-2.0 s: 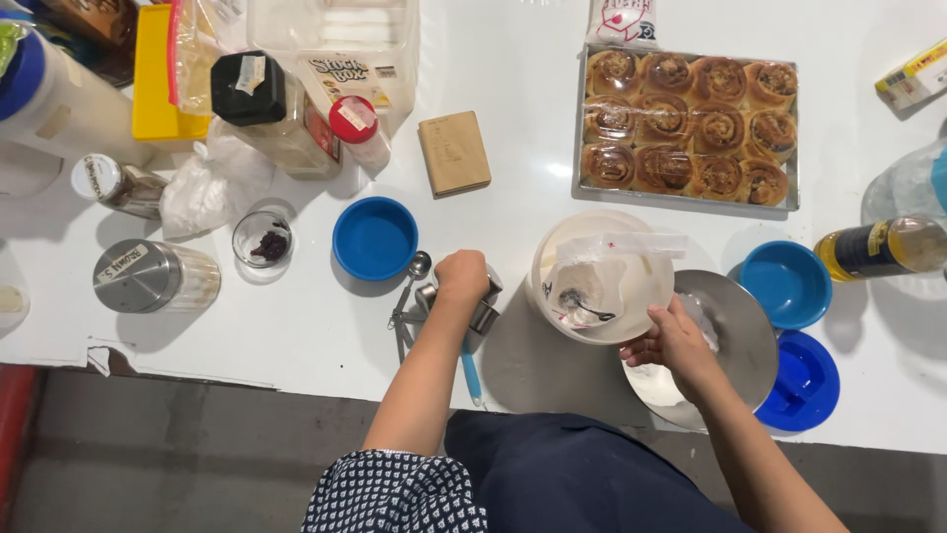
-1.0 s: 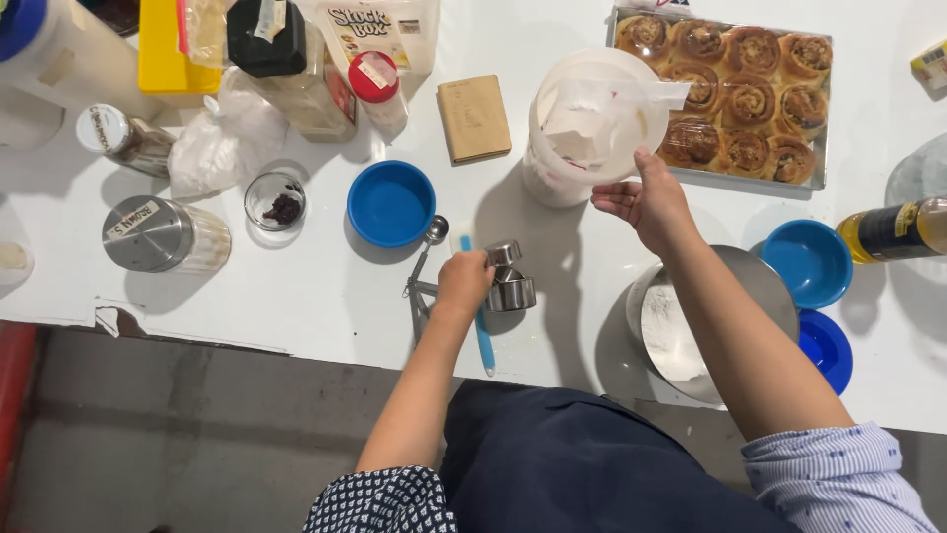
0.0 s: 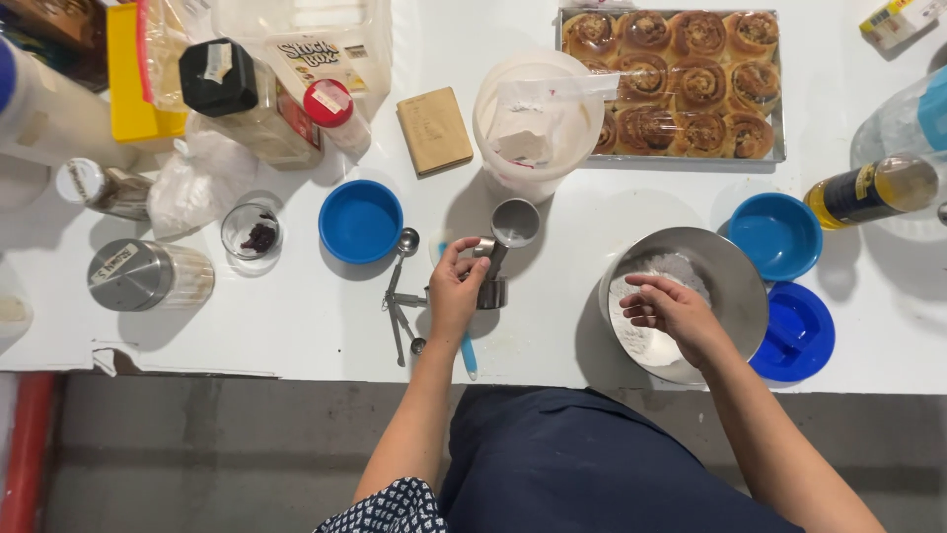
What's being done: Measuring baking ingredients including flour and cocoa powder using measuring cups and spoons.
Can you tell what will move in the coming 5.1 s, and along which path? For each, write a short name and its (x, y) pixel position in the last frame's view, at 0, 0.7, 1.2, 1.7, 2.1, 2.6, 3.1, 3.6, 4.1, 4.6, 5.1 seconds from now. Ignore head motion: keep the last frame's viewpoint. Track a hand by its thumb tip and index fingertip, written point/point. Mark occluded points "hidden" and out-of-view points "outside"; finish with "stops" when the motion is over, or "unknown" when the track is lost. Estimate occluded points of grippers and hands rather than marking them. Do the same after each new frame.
steel measuring cup set: (496, 258) (511, 251) (520, 280) (507, 268) stops
brown cardboard cocoa box: (43, 17) (43, 17) (43, 17) (43, 17) (43, 17) (43, 17) (43, 17) (43, 17) (43, 17) (43, 17) outside
left hand: (486, 259)/(479, 241) (505, 241)/(519, 220) (527, 253)/(540, 241) (524, 242)/(518, 224) (540, 225)/(538, 202) (553, 348)/(550, 324) (305, 424)/(291, 406) (155, 404)/(143, 388) (77, 325)/(80, 315) (103, 233)/(112, 232) (134, 241)/(133, 238)
right hand: (646, 288)/(627, 280) (711, 289)/(690, 282) (746, 314)/(724, 305) (724, 281)/(703, 274) (697, 268)/(678, 263) (606, 305)/(600, 312) (436, 291)/(424, 306) (348, 262)/(344, 271) (143, 109)/(143, 117) outside outside

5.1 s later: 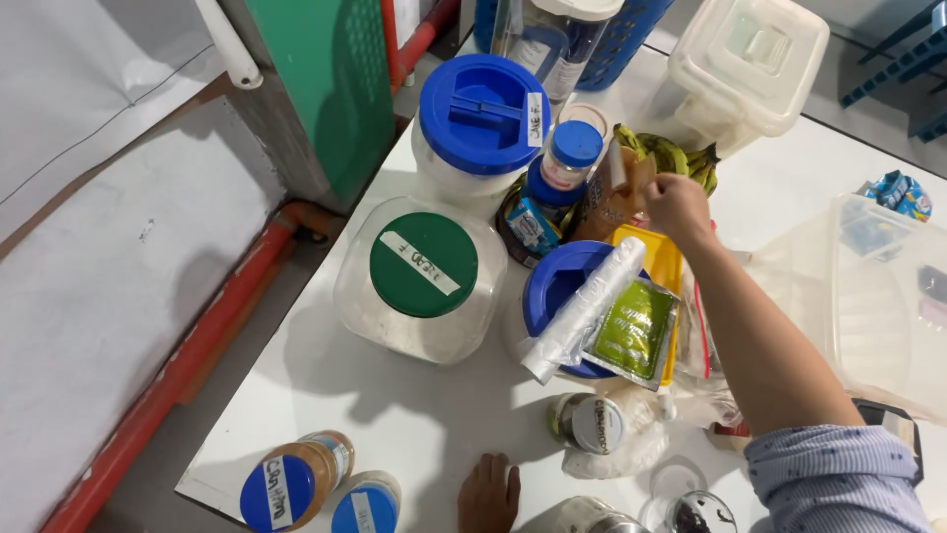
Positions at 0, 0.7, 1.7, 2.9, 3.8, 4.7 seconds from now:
brown cardboard cocoa box: (614, 192) (880, 462) outside outside outside outside
left hand: (514, 469)/(504, 459) (502, 457)/(494, 449) outside outside outside outside
right hand: (648, 182)/(645, 187) outside outside outside outside outside

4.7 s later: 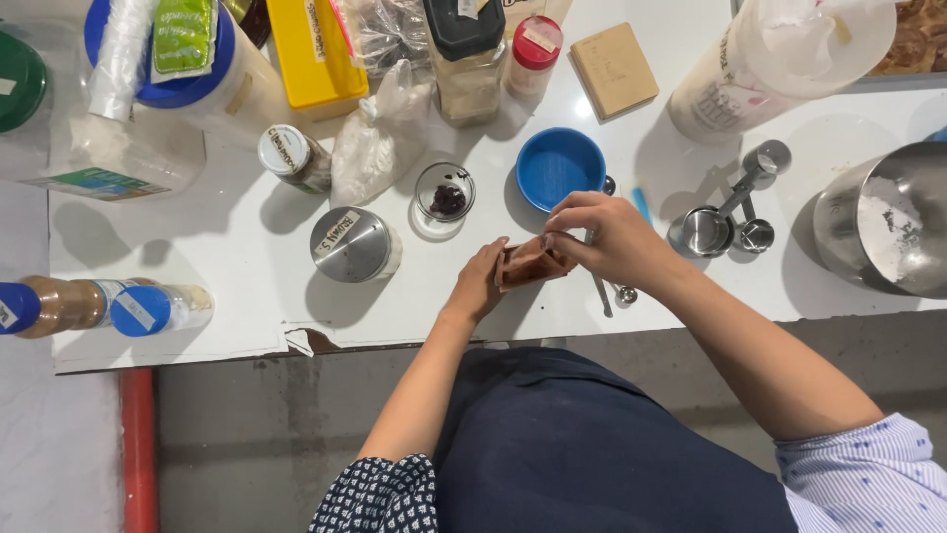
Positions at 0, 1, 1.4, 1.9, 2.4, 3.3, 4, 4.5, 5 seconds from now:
brown cardboard cocoa box: (533, 264) (540, 244) (531, 249) (522, 264) (525, 269) (558, 268) (542, 254) (521, 247) (515, 243)
plastic bag of cocoa powder: (533, 258) (536, 230) (523, 234) (516, 248) (516, 252) (530, 255) (526, 247) (535, 235) (593, 232)
left hand: (503, 276)/(508, 239) (523, 239)/(516, 242) (512, 234)/(510, 240) (491, 230)/(487, 237) (484, 227)/(481, 236) (506, 268)/(499, 268) (516, 289)/(511, 252) (507, 270)/(498, 229) (494, 269)/(477, 229)
right hand: (550, 244)/(548, 239) (535, 260)/(535, 236) (521, 267)/(523, 255) (515, 285)/(520, 281) (527, 300)/(536, 295) (540, 282)/(539, 269) (543, 264)/(536, 248) (565, 240)/(564, 225) (626, 249)/(626, 237)

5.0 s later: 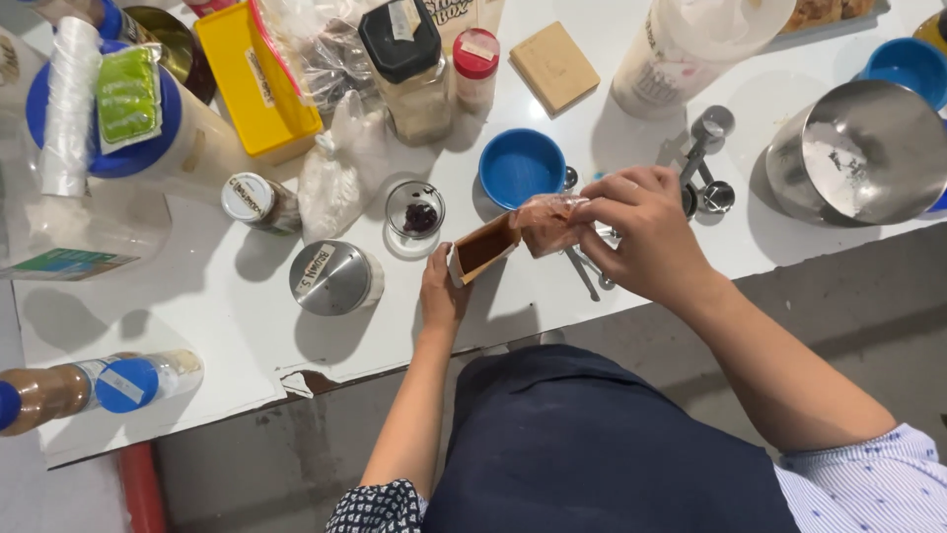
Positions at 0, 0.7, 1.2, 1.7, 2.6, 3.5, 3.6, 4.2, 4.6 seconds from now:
brown cardboard cocoa box: (482, 249) (490, 249) (502, 229) (502, 229) (502, 229) (502, 229) (502, 229) (490, 229) (498, 239)
plastic bag of cocoa powder: (549, 224) (546, 255) (554, 257) (551, 262) (544, 273) (547, 263) (547, 265) (537, 256) (537, 256)
left hand: (471, 279)/(447, 244) (461, 281)/(438, 251) (559, 303)/(561, 279) (548, 275)/(543, 271) (506, 302)/(510, 284) (553, 296)/(550, 278) (545, 286)/(542, 275) (496, 296)/(476, 287) (466, 265)/(456, 232)
right hand: (584, 234)/(580, 223) (568, 273)/(562, 260) (581, 264)/(565, 246) (574, 272)/(568, 259) (571, 278)/(566, 266) (562, 276)/(575, 278) (563, 277)/(574, 282) (582, 262)/(596, 272) (580, 260)/(585, 251)

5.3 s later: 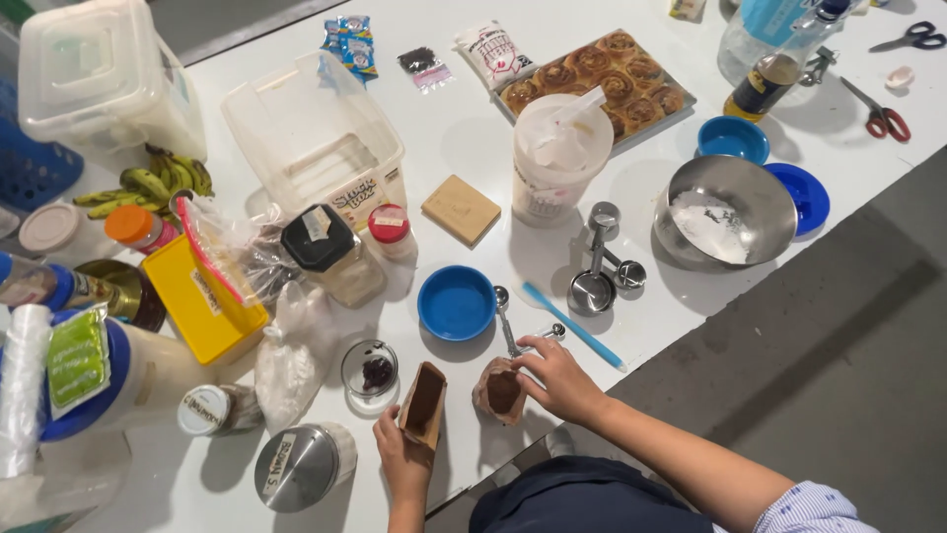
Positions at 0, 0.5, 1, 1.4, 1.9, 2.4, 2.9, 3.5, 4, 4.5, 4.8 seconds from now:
steel measuring cup set: (602, 264) (602, 264) (602, 264) (602, 264) (602, 264) (602, 264) (602, 264) (564, 270) (562, 269) (581, 263) (600, 273)
brown cardboard cocoa box: (423, 404) (417, 414) (390, 413) (344, 478) (298, 465) (312, 452) (312, 448) (299, 450) (311, 450) stops
left hand: (426, 431)/(397, 408) (420, 430)/(384, 415) (407, 426)/(358, 427) (380, 475)/(340, 486) (344, 464)/(295, 498) (359, 455)/(318, 482) (351, 458)/(312, 481) (336, 458)/(297, 483) (391, 469)/(345, 486) (416, 444)/(379, 450) (414, 425)/(393, 426)
right hand: (520, 381)/(517, 368) (565, 379)/(564, 370) (595, 367)/(587, 357) (572, 362)/(564, 354) (502, 379)/(491, 360) (552, 344)/(541, 327) (570, 354)/(559, 343) (581, 259)/(580, 257) (561, 241)/(566, 246) (586, 243)/(584, 246) (603, 255)/(602, 259)

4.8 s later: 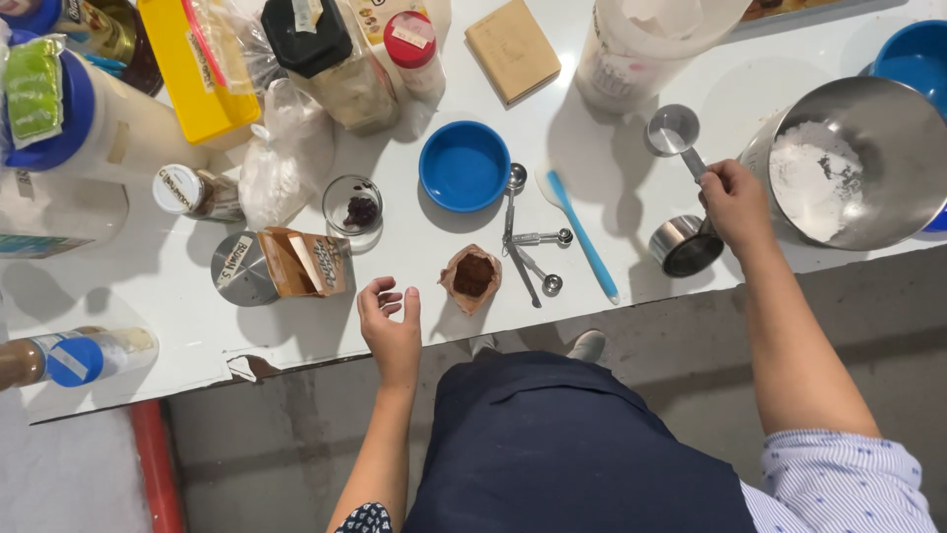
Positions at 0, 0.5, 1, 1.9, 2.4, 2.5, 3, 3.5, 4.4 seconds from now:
steel measuring cup set: (690, 200) (578, 287) (618, 327) (361, 371) (364, 363) (373, 361) (415, 373) (424, 355) (443, 362)
steel measuring spoon set: (524, 240) (524, 240) (524, 240) (518, 233) (576, 207) (588, 221) (553, 293) (553, 302) (543, 308)
left hand: (413, 289)/(393, 281) (588, 328)/(598, 294) (573, 314)/(597, 300) (351, 356)/(364, 377) (371, 346)/(377, 369) (379, 343)/(384, 366) (427, 370)/(433, 377) (469, 323)/(475, 318) (442, 350)/(444, 366)
right hand: (705, 177)/(701, 181) (615, 303)/(605, 284) (690, 358)/(678, 335) (505, 234)/(518, 228) (578, 213)/(575, 221) (601, 226)/(595, 235) (494, 297)/(505, 295) (495, 293)/(497, 291) (529, 295)/(528, 304)

